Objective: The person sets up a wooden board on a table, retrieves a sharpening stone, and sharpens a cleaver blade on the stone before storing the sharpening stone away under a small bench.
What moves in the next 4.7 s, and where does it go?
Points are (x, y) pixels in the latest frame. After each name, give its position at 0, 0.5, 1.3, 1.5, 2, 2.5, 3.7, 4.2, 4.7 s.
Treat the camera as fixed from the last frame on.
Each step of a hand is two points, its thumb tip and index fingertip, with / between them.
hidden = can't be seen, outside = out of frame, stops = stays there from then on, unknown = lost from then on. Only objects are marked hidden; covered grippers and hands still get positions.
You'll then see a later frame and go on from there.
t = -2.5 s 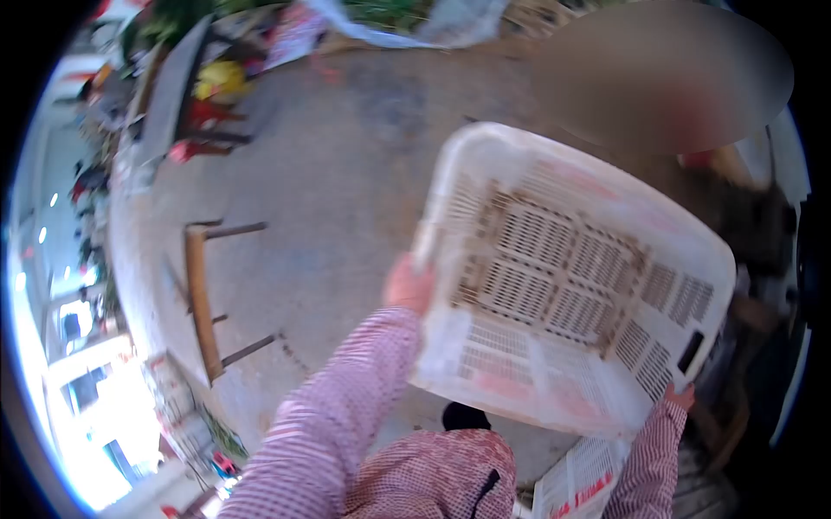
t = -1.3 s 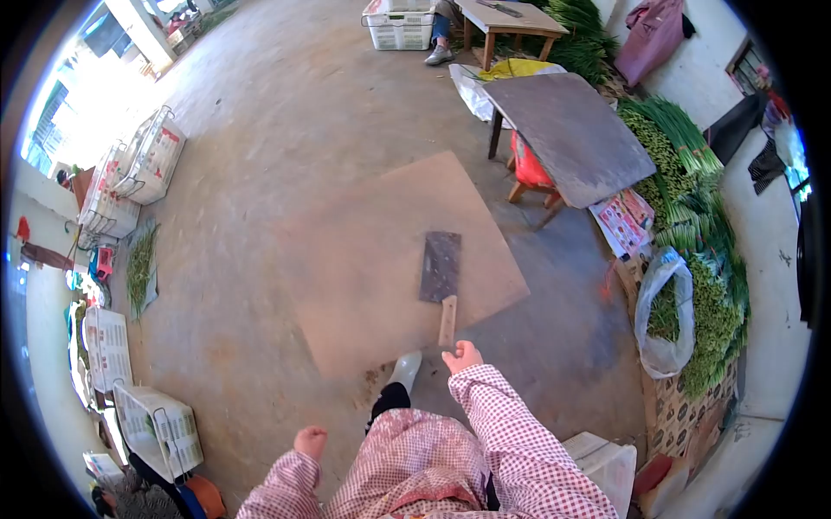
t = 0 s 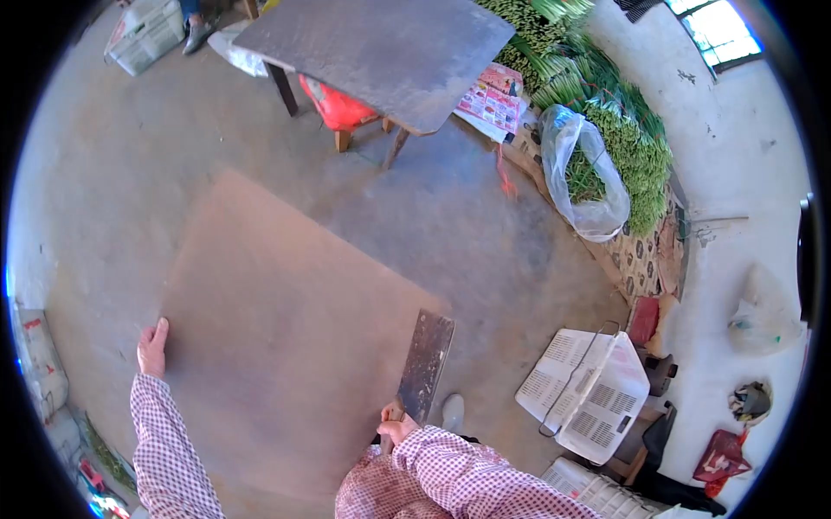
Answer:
small brown wooden table: (296, 340) (430, 363) (597, 236) (599, 221) (608, 233) (611, 213) (615, 204) (625, 186) hidden
cleaver with wooden handle: (423, 370) (558, 382) (651, 324) (650, 298) (656, 259) (662, 246) (692, 223) (618, 188) (635, 180)
left hand: (159, 320)/(160, 330) (249, 343)/(230, 366) (568, 130)/(548, 138) (577, 126)/(559, 138) (567, 175)/(555, 190) (571, 160)/(561, 170) (617, 235)/(614, 222) (639, 193)/(639, 188) unknown
right hand: (377, 429)/(385, 422) (512, 448)/(517, 441) (619, 358)/(623, 353) (626, 333)/(627, 328) (647, 300)/(647, 298) (645, 275)/(643, 274) (677, 256)/(678, 258) (623, 209)/(621, 207) (636, 210)/(632, 207)

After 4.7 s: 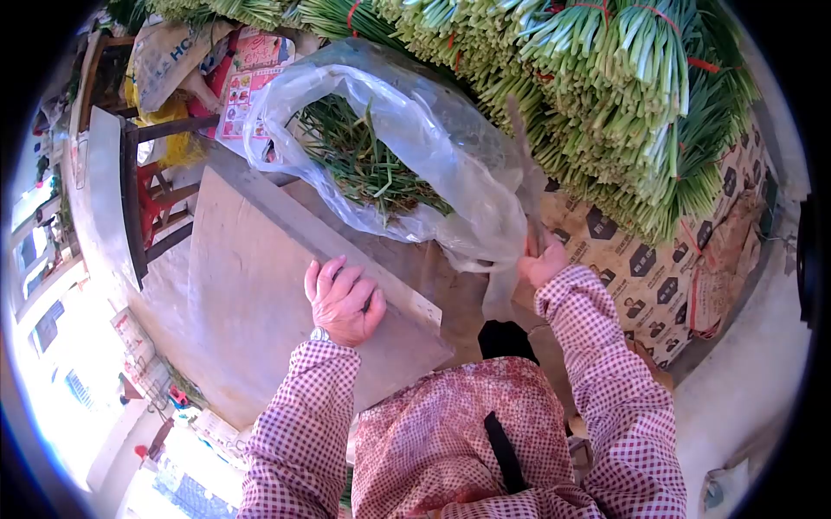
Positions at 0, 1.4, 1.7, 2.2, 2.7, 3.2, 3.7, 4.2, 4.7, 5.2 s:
small brown wooden table: hidden (281, 314) (279, 305) (302, 286) (265, 283) (265, 283) (265, 283) (265, 283) (267, 258) (243, 332)
cleaver with wooden handle: (526, 175) (491, 248) (503, 263) (551, 268) (530, 217) (482, 179) outside outside stops
clear plastic bag of green scraps: (396, 156) (386, 156) (390, 156) (393, 161) (381, 142) (381, 142) (381, 142) (381, 142) (372, 114) (353, 117)
right hand: (516, 258)/(520, 241) (489, 296)/(500, 291) (496, 313)/(507, 306) (515, 306)/(528, 298) (528, 295)/(541, 282) (491, 291)/(505, 266) outside (342, 168)/(345, 151) (329, 142)/(333, 140) (291, 143)/(304, 146)

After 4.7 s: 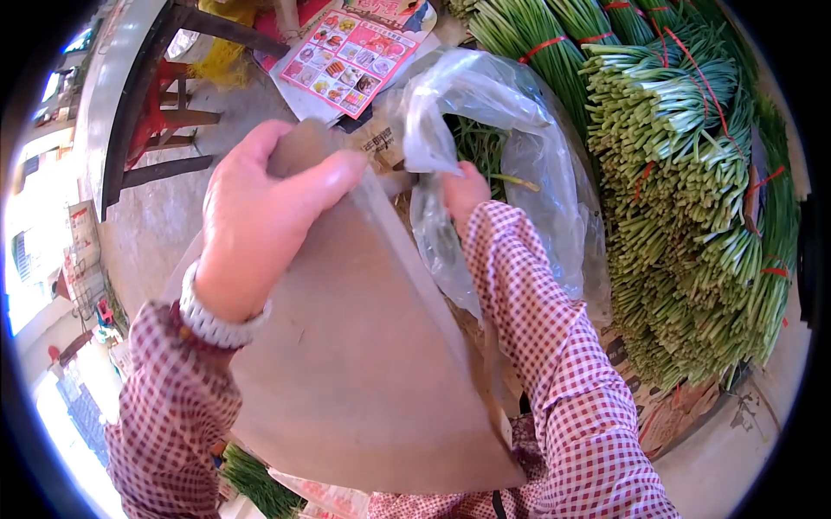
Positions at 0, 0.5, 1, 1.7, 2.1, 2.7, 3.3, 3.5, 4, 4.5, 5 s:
small brown wooden table: (351, 344) (261, 413) (268, 404) (321, 377) (379, 365) (462, 419) (462, 419) (462, 419) (462, 419) (391, 373) (384, 388)
clear plastic bag of green scraps: (506, 169) (496, 166) (479, 205) (472, 212) (494, 205) (594, 227) (580, 258) (578, 282) (575, 298) (520, 261) (498, 247)
left hand: (349, 162)/(314, 159) (166, 427)/(150, 374) (133, 332)/(139, 295) (237, 174)/(224, 163) (365, 146)/(303, 131) (585, 110)/(573, 131) (640, 136)/(626, 146) (652, 200)/(633, 206) (687, 234)/(675, 238) (508, 479)/(521, 457) (514, 476)/(527, 457)
right hand: (447, 175)/(447, 171) (409, 152)/(411, 159) (475, 269)/(481, 274) (524, 356)/(530, 349) (563, 295)/(590, 253) (665, 320)/(680, 296) (609, 382)/(615, 373) (599, 436)/(601, 429) (571, 393)/(589, 363) (571, 384)/(578, 376) (504, 416)/(513, 404)

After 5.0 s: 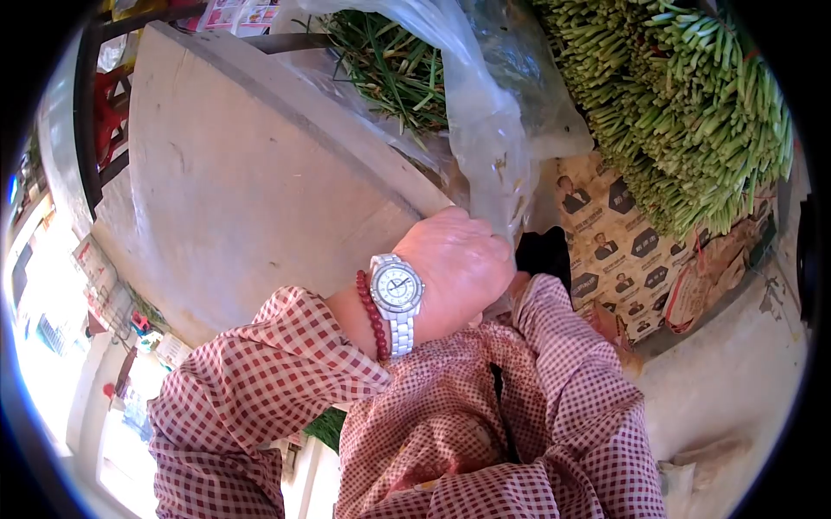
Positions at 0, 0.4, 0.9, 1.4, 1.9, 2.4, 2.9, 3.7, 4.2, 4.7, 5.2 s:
small brown wooden table: (260, 188) (241, 215) (235, 218) (265, 198) (273, 189) (417, 252) (417, 252) (262, 177) (283, 190) (287, 183) (292, 176)
clear plastic bag of green scraps: (448, 91) (447, 100) (437, 103) (463, 105) (432, 67) (527, 58) (458, 26) (352, 42) (248, 8) (439, 36) (453, 42)
left hand: (476, 309)/(484, 279) (451, 346)/(458, 330) (451, 351)/(453, 347) (483, 322)/(489, 308) (485, 326)/(499, 299) outside outside (203, 127)/(160, 96) (212, 130)/(165, 94) (207, 126)/(162, 95) (214, 122)/(163, 95)
right hand: (494, 264)/(504, 251) (480, 278)/(489, 268) (446, 260)/(453, 257) (616, 255)/(613, 254) (495, 94)/(522, 55) (656, 39)/outside (488, 43)/(505, 17) outside unknown

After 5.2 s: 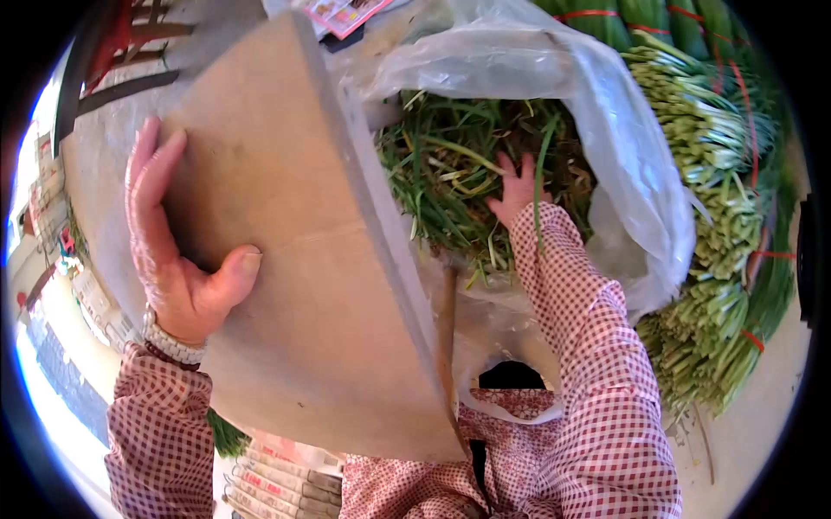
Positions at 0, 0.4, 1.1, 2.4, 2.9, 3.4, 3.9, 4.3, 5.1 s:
small brown wooden table: (299, 266) (314, 331) (238, 326) stops
cleaver with wooden handle: (760, 253) (760, 253) hidden hidden (340, 413) (345, 430) (462, 407) (477, 414) (441, 349)
clear plastic bag of green scraps: (519, 182) (475, 342) stops
red stool with foam cushion: (499, 448) (499, 448) (499, 448) (499, 448) (499, 448) (499, 448) (498, 449) (500, 449) (463, 432)
left hand: (254, 248)/(174, 135) (239, 257)/(175, 152) unknown
right hand: (489, 204)/(506, 157) (499, 478)/(529, 459) unknown

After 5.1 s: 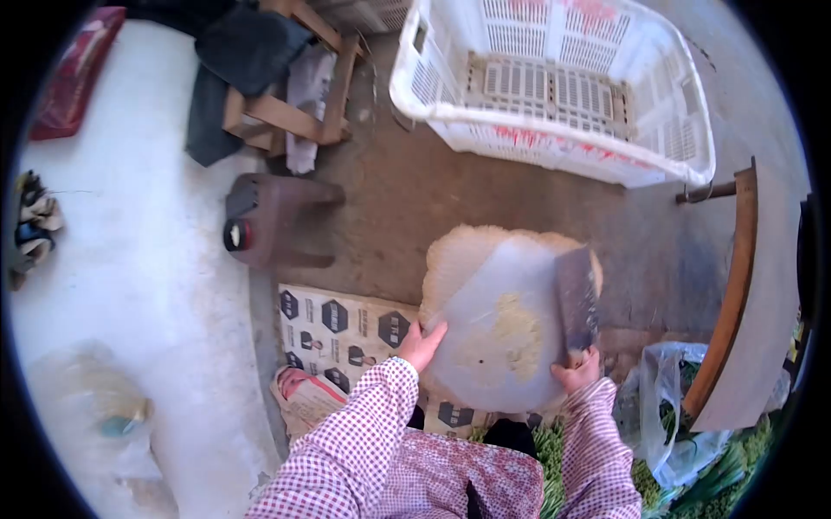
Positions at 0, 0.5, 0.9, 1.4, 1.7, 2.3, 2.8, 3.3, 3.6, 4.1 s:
cleaver with wooden handle: (576, 304) (634, 323) (598, 259) (569, 43) (574, 57) (553, 67) (551, 72) (562, 72) (552, 61) hidden
black waterproof cloth: (240, 65) (240, 65) (240, 65) (240, 65) (240, 65) (245, 66) (188, 80) (206, 90) stops
left hand: (443, 329)/(421, 321) (304, 307)/(307, 305) (310, 264)/(314, 266) (307, 247)/(311, 251) (338, 150)/(343, 154) (278, 61)/(287, 72) (133, 138)/(133, 151) (342, 141)/(343, 142) (332, 119)/(328, 114) unknown
right hand: (553, 373)/(571, 345) (616, 395)/(629, 398) (589, 359)/(596, 363) (588, 113)/(603, 115) (593, 118)/(603, 120) (547, 127)/(560, 129) (555, 135)/(570, 135) (554, 142)/(562, 138) (535, 123)/(542, 121) unknown

